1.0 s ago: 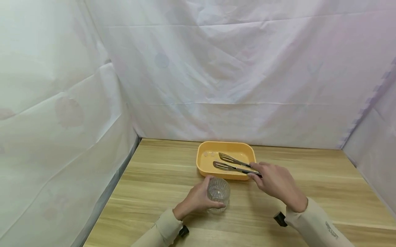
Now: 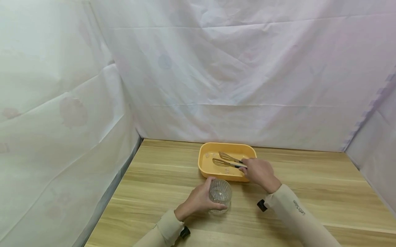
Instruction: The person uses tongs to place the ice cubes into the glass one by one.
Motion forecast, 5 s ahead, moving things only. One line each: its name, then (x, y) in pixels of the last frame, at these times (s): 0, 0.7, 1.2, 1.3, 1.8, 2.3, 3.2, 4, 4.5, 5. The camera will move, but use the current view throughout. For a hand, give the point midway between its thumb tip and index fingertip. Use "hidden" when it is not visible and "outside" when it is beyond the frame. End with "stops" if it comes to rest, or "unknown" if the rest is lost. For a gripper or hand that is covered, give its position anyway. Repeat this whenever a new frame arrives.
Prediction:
metal tongs: (235, 163) (232, 163) (233, 163) (233, 163) (233, 163) (236, 162) (239, 163) (239, 179) (239, 182) (240, 184)
clear ice cube: hidden (218, 161) (218, 159) (218, 159) (218, 159) (220, 157) (221, 157) (218, 174) (219, 177) (221, 180)
right hand: (243, 172) (243, 172) (242, 171) (242, 172) (242, 171) (246, 171) (255, 176) (255, 190) (254, 193) (257, 196)

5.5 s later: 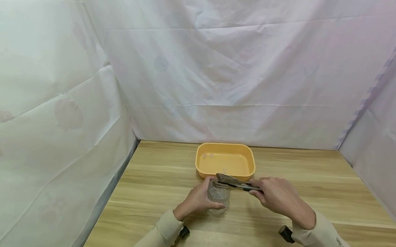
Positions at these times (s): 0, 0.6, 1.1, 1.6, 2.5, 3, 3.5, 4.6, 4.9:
metal tongs: (238, 184) (237, 166) (240, 166) (239, 168) (239, 168) (239, 168) stops
clear ice cube: (225, 171) (225, 171) (225, 171) (225, 171) (224, 166) (224, 165) (225, 162) (222, 158) (219, 160)
right hand: (250, 192) (248, 175) (250, 174) (249, 177) (250, 178) (251, 178) stops

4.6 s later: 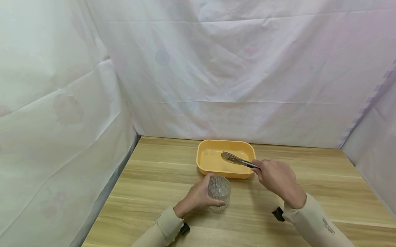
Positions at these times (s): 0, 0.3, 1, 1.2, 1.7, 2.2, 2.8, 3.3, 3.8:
metal tongs: (241, 161) (239, 163) (238, 177) (238, 179) (240, 180) (241, 169) (234, 162) (229, 161) (225, 155)
clear ice cube: (224, 156) (220, 157) (217, 171) (216, 173) hidden hidden hidden hidden hidden
right hand: (257, 173) (256, 176) (256, 190) (256, 192) (252, 188) (252, 176) (242, 168) (234, 164) (232, 160)

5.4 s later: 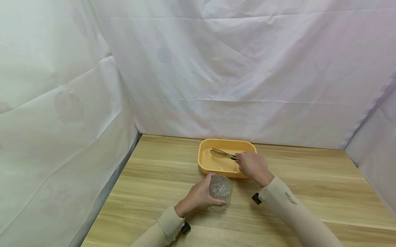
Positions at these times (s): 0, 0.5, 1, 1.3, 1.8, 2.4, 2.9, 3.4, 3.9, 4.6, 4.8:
metal tongs: (228, 155) (235, 156) (241, 163) (242, 170) (241, 182) (242, 185) (242, 186) (241, 168) (239, 160) (232, 157) (227, 157)
clear ice cube: (213, 151) (217, 150) (221, 155) (220, 162) (219, 175) (220, 178) hidden hidden hidden hidden hidden
right hand: (238, 165) (248, 166) (257, 175) (257, 181) (258, 196) (257, 197) (257, 197) (252, 178) (248, 170) (238, 163) (234, 163)

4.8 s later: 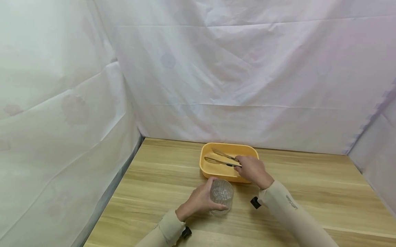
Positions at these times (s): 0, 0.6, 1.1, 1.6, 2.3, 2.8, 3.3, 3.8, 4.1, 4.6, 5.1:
metal tongs: (229, 161) (225, 159) (223, 159) (230, 161) (245, 160) (250, 160) (250, 163) (250, 170) (250, 176) (250, 184) (251, 187)
clear ice cube: (209, 155) (209, 155) (207, 156) (215, 158) (226, 155) (231, 153) (228, 155) (226, 161) (225, 168) (224, 176) (226, 179)
right hand: (235, 167) (232, 165) (230, 164) (242, 169) (257, 169) (262, 169) (264, 174) (264, 178) (264, 185) (264, 194) (264, 196)

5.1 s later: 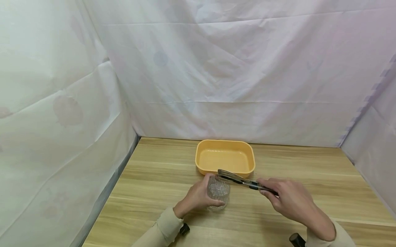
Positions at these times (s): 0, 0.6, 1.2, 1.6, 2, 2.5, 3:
metal tongs: (246, 182) (249, 179) (265, 164) (277, 162) (274, 163) (273, 166) (274, 169)
right hand: (259, 190) (262, 186) (276, 173) (285, 171) (284, 173) (284, 176) (281, 182)

